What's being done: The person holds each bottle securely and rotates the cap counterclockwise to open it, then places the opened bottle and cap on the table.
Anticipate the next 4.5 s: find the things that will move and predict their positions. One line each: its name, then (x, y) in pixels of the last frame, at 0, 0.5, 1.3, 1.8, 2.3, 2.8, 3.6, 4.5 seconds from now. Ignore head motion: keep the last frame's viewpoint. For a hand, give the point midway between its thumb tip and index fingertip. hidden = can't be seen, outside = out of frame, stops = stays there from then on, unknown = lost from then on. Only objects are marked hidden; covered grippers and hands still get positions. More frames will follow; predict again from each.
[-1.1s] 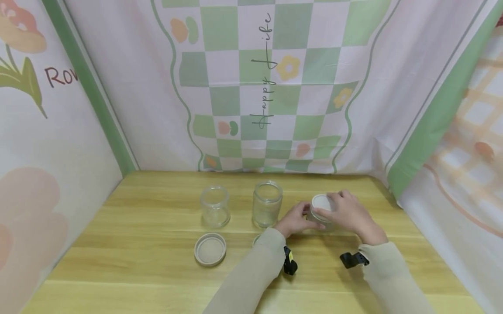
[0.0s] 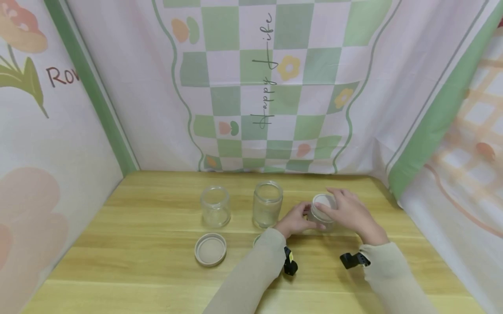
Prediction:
small white screw cap: (323, 207) (323, 206) (323, 206) (322, 206) (323, 207) (323, 207) (327, 203) (339, 218)
right hand: (331, 196) (332, 199) (330, 202) (329, 203) (327, 202) (326, 204) (331, 201) (342, 219)

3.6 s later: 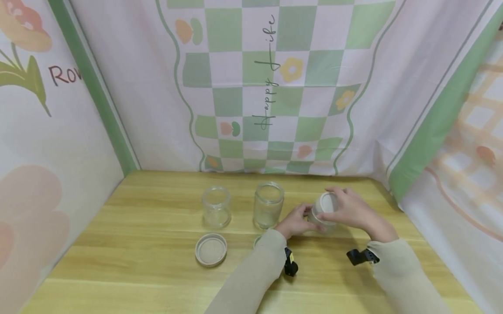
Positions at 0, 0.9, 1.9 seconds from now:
small white screw cap: (328, 204) (340, 219) (336, 253)
right hand: (332, 203) (342, 221) (345, 252)

